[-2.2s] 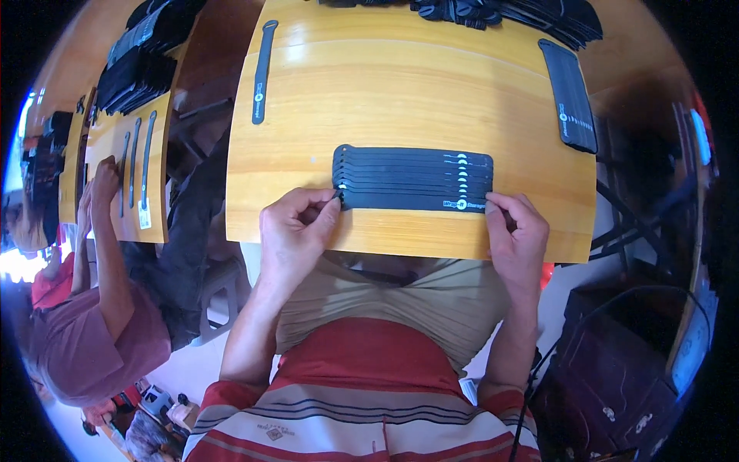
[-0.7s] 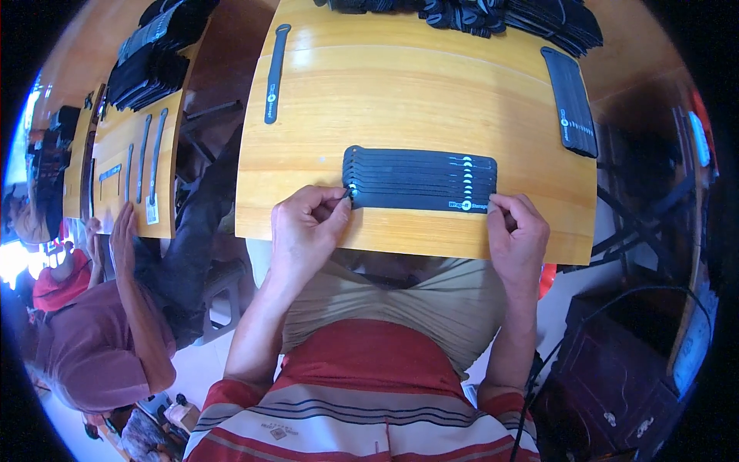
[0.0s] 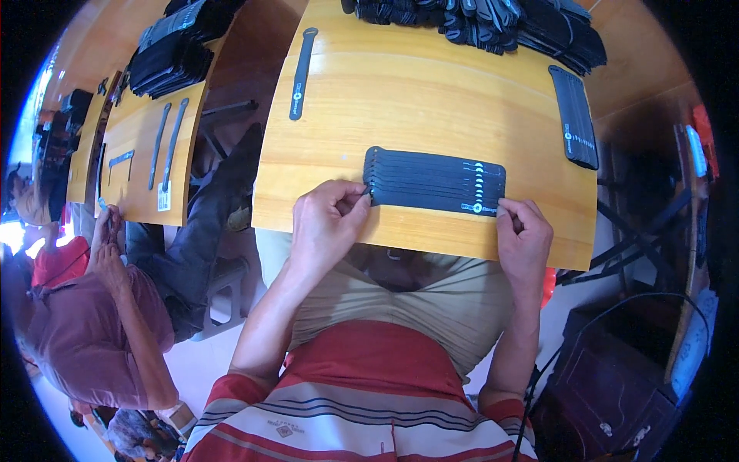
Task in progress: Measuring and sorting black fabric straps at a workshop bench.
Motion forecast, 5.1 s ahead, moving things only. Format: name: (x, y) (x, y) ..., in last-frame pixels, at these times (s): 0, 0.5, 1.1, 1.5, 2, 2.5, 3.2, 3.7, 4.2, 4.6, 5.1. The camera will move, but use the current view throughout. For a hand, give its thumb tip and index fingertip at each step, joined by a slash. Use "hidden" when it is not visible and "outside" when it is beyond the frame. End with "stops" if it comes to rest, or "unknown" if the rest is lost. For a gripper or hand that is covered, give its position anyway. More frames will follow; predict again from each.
black fabric strap with white logo: (301, 74) (301, 74) (301, 74) (301, 74) (299, 71) (302, 169) (290, 271) (388, 267) (426, 227) (432, 211) (433, 209)
left hand: (362, 202)/(358, 193) (365, 198)/(362, 185) (406, 229)/(402, 187) (373, 244)/(372, 193) (326, 139)/(300, 107) (304, 253)/(302, 229) (318, 289)/(327, 272) (329, 262)/(339, 248) (359, 219)/(362, 214) (364, 203)/(360, 199) (363, 199)/(361, 197)
right hand: (504, 211)/(503, 203) (504, 207)/(503, 199) (440, 222)/(453, 194) (470, 236)/(489, 201) (480, 231)/(493, 201) (371, 271)/(372, 255) (341, 305)/(334, 299) (445, 276)/(442, 262) (492, 243)/(495, 229) (503, 225)/(503, 211) (502, 225)/(503, 216)

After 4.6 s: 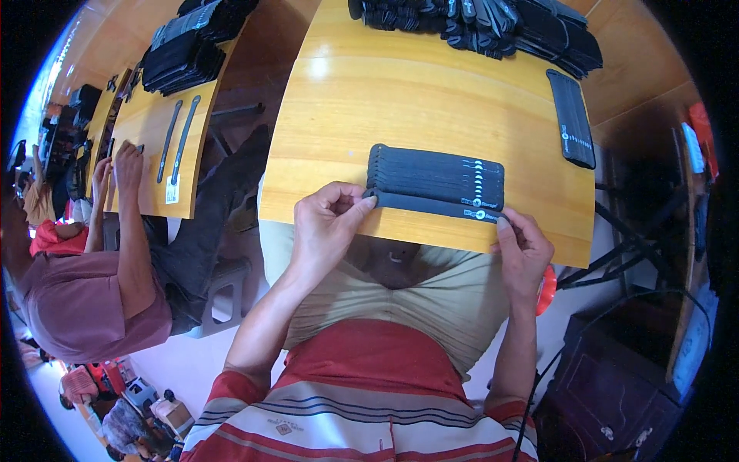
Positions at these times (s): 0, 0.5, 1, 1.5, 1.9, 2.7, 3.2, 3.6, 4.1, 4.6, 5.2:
black fabric strap with white logo: (433, 207) (434, 203) (432, 201) (433, 200) (438, 201) (440, 201) (439, 199) (433, 198) (431, 199) (431, 196) (410, 203)
right hand: (502, 221)/(502, 208) (502, 222)/(502, 213) (502, 221)/(503, 213) (500, 219)/(502, 212) (498, 219)/(500, 212) (498, 221)/(499, 212) (490, 226)/(491, 219) (476, 235)/(477, 218) (434, 245)/(433, 233) (389, 251)/(393, 232) (360, 261)/(358, 242)

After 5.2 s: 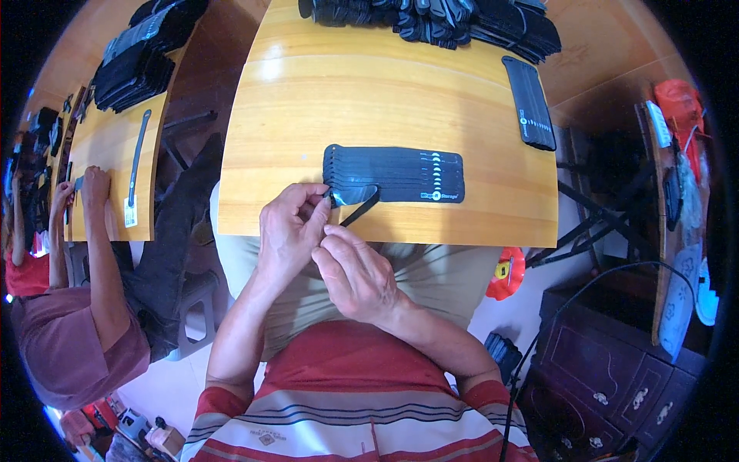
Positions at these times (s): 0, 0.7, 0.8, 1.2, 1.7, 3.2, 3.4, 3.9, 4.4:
black fabric strap with white logo: (369, 203) (328, 233) (325, 233) (314, 233) (311, 230) (213, 241) (356, 251) (379, 277) (382, 248)
left hand: (325, 201)/(320, 191) (327, 200)/(324, 188) (327, 201)/(324, 187) (330, 198)/(333, 181) (324, 206)/(336, 185) (266, 246)/(270, 242) (318, 269)/(305, 271) (324, 280)/(325, 273) (319, 251)/(319, 240)
right hand: (324, 265)/(320, 248) (299, 314)/(291, 300) (297, 313)/(287, 299) (284, 320)/(273, 301) (281, 316)/(271, 297) (348, 201)/(353, 188) (320, 300)/(322, 232) (401, 290)/(392, 269) (432, 253)/(435, 240)

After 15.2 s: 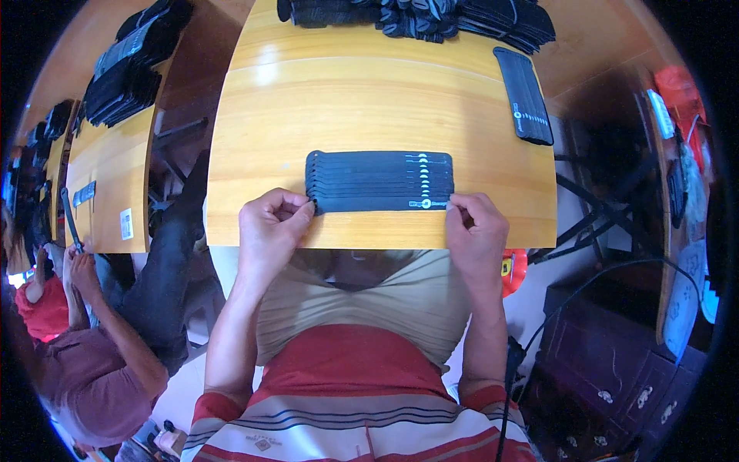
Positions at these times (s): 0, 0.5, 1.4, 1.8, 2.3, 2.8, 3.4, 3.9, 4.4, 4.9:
yellow tape measure: (507, 267) (507, 267) (507, 267) (507, 267) (507, 267) hidden hidden (504, 280) (459, 330) (435, 329)
left hand: (309, 204)/(307, 210) (311, 205)/(306, 202) (354, 249)/(347, 191) (346, 253)/(327, 186) (384, 220)/(393, 162) (383, 232)/(383, 166) (389, 245)/(383, 183) (384, 238)/(383, 172) (463, 331)/(474, 300) (424, 319)/(415, 304)
right hand: (454, 207)/(454, 201) (456, 205)/(455, 198) (378, 237)/(393, 194) (410, 222)/(441, 190) (509, 264)/(509, 258) (500, 276)/(502, 280) (478, 245)/(482, 237) (495, 276)/(508, 268) (438, 328)/(466, 309) (419, 335)/(438, 304)

